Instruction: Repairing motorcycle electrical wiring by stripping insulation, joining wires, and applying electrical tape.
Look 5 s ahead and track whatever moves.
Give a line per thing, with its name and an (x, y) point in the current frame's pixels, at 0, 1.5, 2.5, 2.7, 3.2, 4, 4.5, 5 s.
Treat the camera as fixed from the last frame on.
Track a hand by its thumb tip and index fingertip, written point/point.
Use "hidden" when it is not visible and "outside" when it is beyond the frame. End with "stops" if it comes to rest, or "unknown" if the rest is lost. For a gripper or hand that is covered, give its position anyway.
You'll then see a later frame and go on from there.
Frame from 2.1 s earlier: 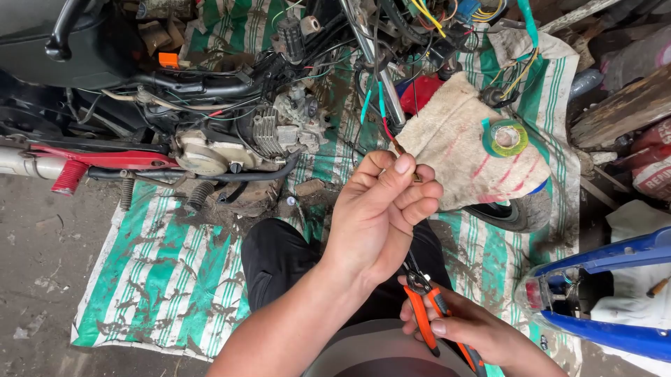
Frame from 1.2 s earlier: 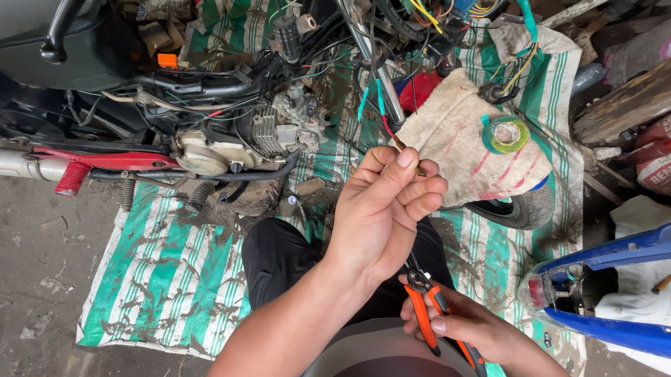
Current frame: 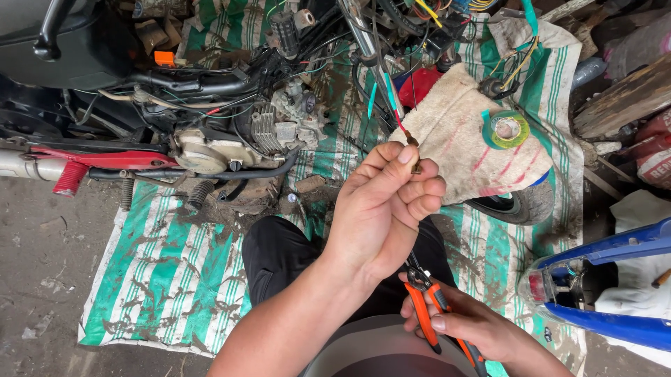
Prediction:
orange-handled wire stripper pliers: (420, 282) (427, 255) (422, 249) (420, 250) (415, 250) (408, 250) (411, 247) (414, 247)
red wire with brass terminal and teal tape: (402, 125) (372, 129) (370, 128) stops
left hand: (410, 157)/(407, 159) (380, 176)/(386, 170) (377, 175)/(383, 168) (377, 176)/(383, 169) (371, 177)/(378, 168) stops
right hand: (433, 320)/(404, 283) (451, 309)/(393, 257) (453, 306)/(397, 254) (451, 304)/(395, 257) (445, 303)/(390, 257) (437, 301)/(383, 257) (440, 299)/(384, 256) (442, 296)/(390, 255)

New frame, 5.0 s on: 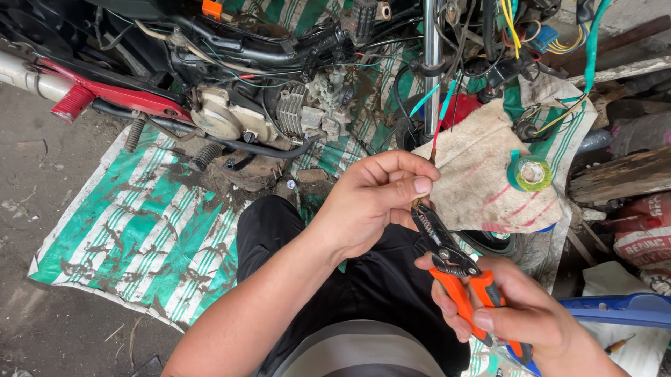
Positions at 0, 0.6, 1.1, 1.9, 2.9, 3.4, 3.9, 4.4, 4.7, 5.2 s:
orange-handled wire stripper pliers: (454, 263) (414, 244) (383, 215) (398, 216) (406, 235) (404, 235) (405, 235) (437, 247) (438, 262) (457, 280)
red wire with brass terminal and teal tape: (436, 135) (435, 143) (404, 137) (400, 131) (408, 137) (408, 137) (408, 137) (404, 130) (420, 127) (410, 122)
left hand: (429, 185)/(434, 179) (446, 256)/(431, 211) (403, 219)/(405, 208) (411, 255)/(438, 208) (432, 261)/(445, 243) (432, 261)/(442, 244) (433, 261)/(441, 245) (404, 191)/(405, 178) (443, 174)/(457, 166) (449, 168)/(454, 160)
right hand: (481, 318)/(421, 266) (416, 288)/(405, 276) (383, 255)/(379, 256) (385, 272)/(372, 265) (390, 280)/(373, 266) (388, 275)/(370, 240) (390, 279)/(372, 256) (444, 290)/(426, 310) (459, 306)/(423, 327) (485, 333)/(413, 303)

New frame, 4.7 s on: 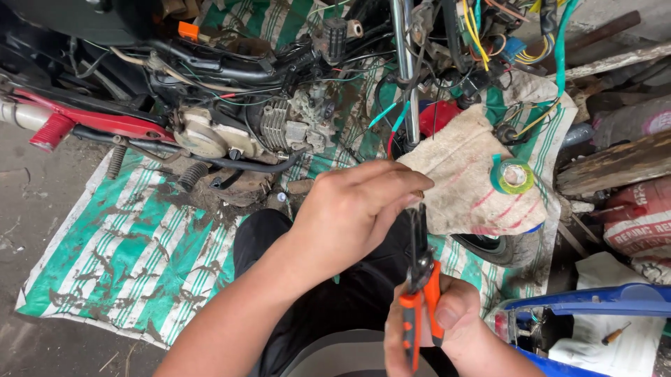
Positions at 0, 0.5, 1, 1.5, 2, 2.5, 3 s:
orange-handled wire stripper pliers: (421, 274) (438, 294) (435, 270) (430, 264) (432, 264) (426, 261) (434, 279)
red wire with brass terminal and teal tape: (389, 146) (379, 141) (382, 140) (378, 137) (378, 140) (383, 145) (390, 144)
left hand: (414, 192)/(428, 183) (421, 185)/(425, 176) (421, 192)/(422, 187) (409, 187)/(412, 186) (399, 190)/(409, 185) (403, 194)/(410, 193) (417, 188)/(415, 183)
right hand: (444, 319)/(410, 341) (467, 348)/(397, 319) (441, 319)/(410, 322) (440, 311)/(413, 311) (439, 299)/(421, 317) (439, 304)/(412, 293) (450, 318)/(421, 305)

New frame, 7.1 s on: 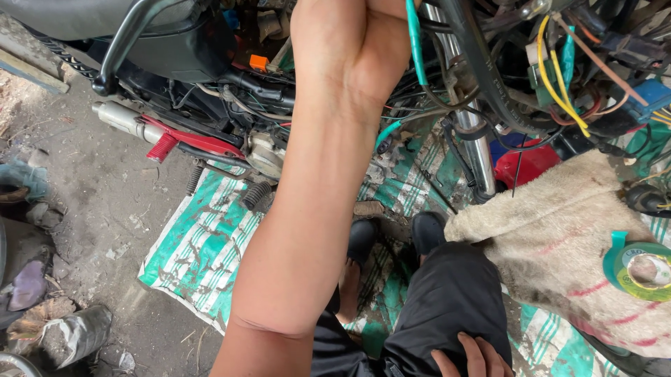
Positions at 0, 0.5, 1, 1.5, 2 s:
right hand: (436, 350)/(461, 332) (433, 353)/(448, 335) (433, 348)/(460, 331) (433, 348)/(459, 330) (423, 364)/(428, 343)

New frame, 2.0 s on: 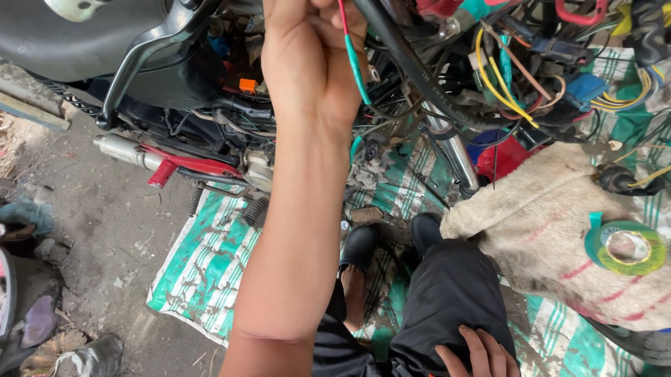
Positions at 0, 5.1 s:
right hand: (429, 362)/(433, 340) outside/(414, 339)

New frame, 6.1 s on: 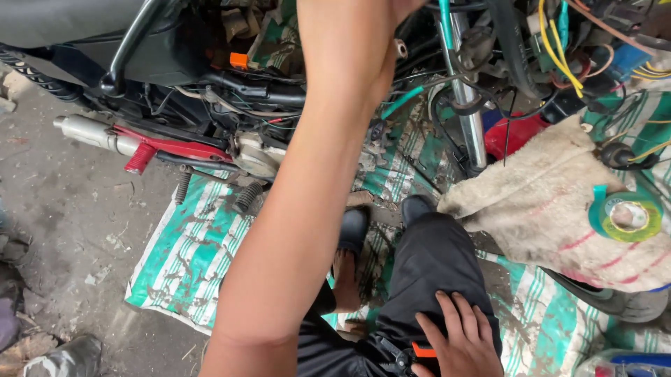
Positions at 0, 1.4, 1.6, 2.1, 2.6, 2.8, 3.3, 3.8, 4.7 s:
orange-handled wire stripper pliers: (402, 358) outside (419, 328) (343, 43) (363, 4) outside (352, 11) (361, 12) (378, 104)
left hand: outside (362, 331)/(367, 324) (321, 293)/(333, 297) (335, 42)/outside outside outside outside outside (391, 41)/outside
right hand: (406, 366)/(415, 317) outside/(468, 349) (441, 358)/(431, 313) (343, 109)/(375, 50) (355, 71)/(380, 3) (354, 73)/(383, 2) (355, 58)/outside (349, 27)/outside (358, 111)/(348, 77)

